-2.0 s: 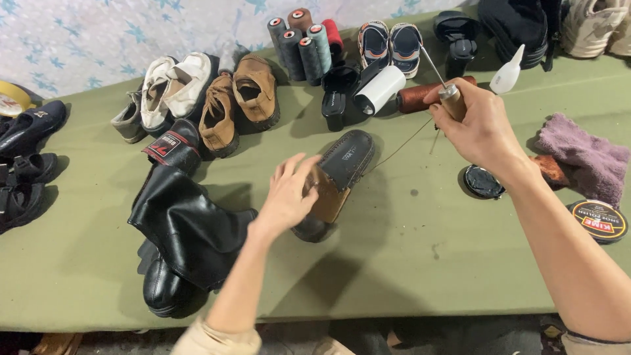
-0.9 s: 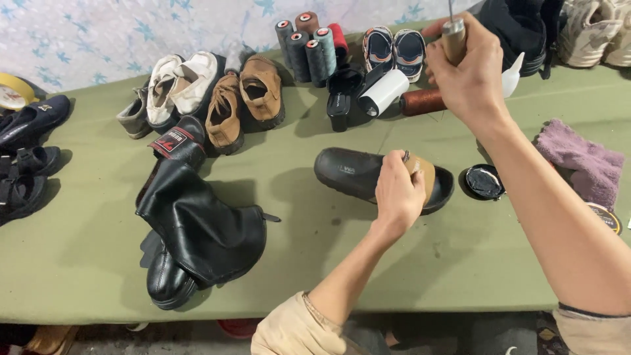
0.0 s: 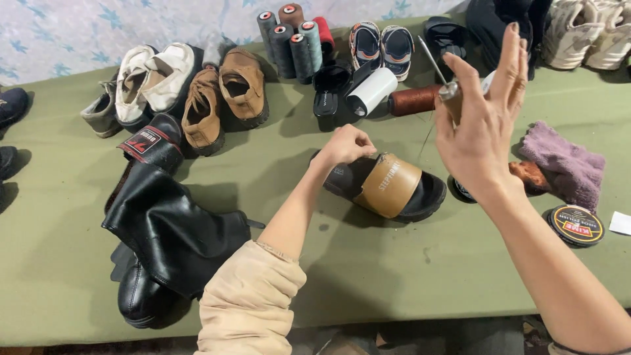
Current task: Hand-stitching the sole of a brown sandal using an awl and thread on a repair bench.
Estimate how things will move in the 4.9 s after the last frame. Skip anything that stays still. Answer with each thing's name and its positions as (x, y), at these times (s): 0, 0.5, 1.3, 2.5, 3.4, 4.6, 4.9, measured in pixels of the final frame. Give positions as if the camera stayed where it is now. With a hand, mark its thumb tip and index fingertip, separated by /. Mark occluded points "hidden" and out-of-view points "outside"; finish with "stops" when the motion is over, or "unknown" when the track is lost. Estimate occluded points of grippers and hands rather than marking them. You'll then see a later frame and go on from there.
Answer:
black slide sandal with brown strap: (380, 185) (371, 188) (366, 186) stops
wooden-handled awl: (449, 92) (379, 164) (366, 194) (399, 114) hidden (390, 125) (390, 110)
strand of brown stitching thread: (425, 141) (427, 148) (359, 142) (373, 145) (373, 148) (371, 146) (369, 137)
left hand: (375, 150)/(373, 154) (369, 135)/(372, 140) (339, 135)/(341, 133) (357, 156)/(359, 149) (353, 151)/(354, 147) stops
right hand: (447, 93)/(446, 60) (379, 174)/(371, 158) (379, 204)/(377, 194) (399, 138)/(407, 139) (616, 14)/(607, 8) (393, 139)/(398, 136) (396, 122)/(395, 114)

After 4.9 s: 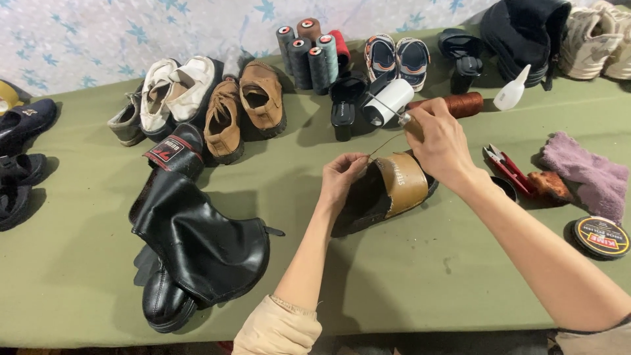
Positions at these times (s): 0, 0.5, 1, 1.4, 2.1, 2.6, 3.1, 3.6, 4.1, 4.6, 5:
wooden-handled awl: (405, 118) (379, 141) (387, 135) (393, 131) (455, 103) (382, 135) (387, 124) (395, 109) (382, 114) (384, 125) (402, 115)
strand of brown stitching thread: (385, 144) (366, 150) (374, 148) (377, 144) (391, 156) (370, 155) (373, 147) (375, 139) (369, 145) (374, 145) (375, 140)
left hand: (369, 158)/(367, 157) (363, 155)/(361, 154) (366, 157)/(363, 156) (370, 158)/(366, 156) (372, 157)/(370, 154) (365, 157)/(366, 157) (369, 155)/(369, 151) (360, 156)/(361, 150) (362, 149)/(362, 148) (364, 160)/(363, 152) (354, 155)/(354, 152)
right hand: (412, 130)/(410, 122) (365, 155)/(374, 158) (394, 144)/(396, 140) (403, 140)/(405, 129) (447, 110)/(459, 108) (375, 158)/(378, 157) (385, 142)/(390, 145) (392, 123)/(403, 126) (381, 131)/(388, 135) (390, 138)/(395, 133) (405, 128)/(408, 128)

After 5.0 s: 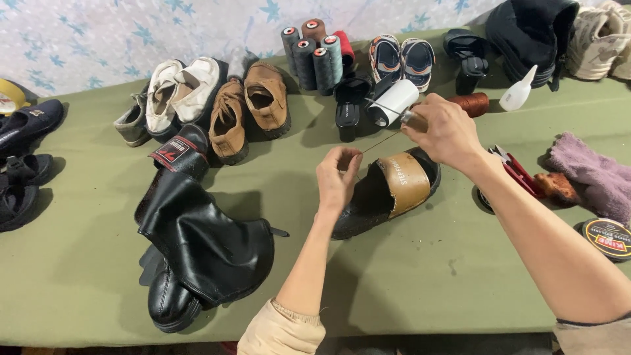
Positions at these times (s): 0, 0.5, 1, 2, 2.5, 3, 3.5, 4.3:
wooden-handled awl: (407, 116) (483, 96) hidden hidden hidden (455, 170) stops
strand of brown stitching thread: (381, 141) (368, 161) (371, 157) (370, 142) (362, 147) (370, 146) (384, 147) (373, 142)
left hand: (359, 156)/(359, 154) (356, 154)/(356, 155) (346, 150)/(347, 147) (349, 147)/(350, 148) (334, 141)/(338, 145) (335, 144)/(336, 145) (375, 170)/(378, 164) (364, 158)/(363, 164)
right hand: (410, 130)/(413, 129) (471, 102)/(478, 117) (412, 146)/(408, 126) (396, 136)/(385, 135) (381, 140)/(380, 137) (397, 122)/(404, 127) (391, 107)/(406, 118) (383, 102)/(390, 95)

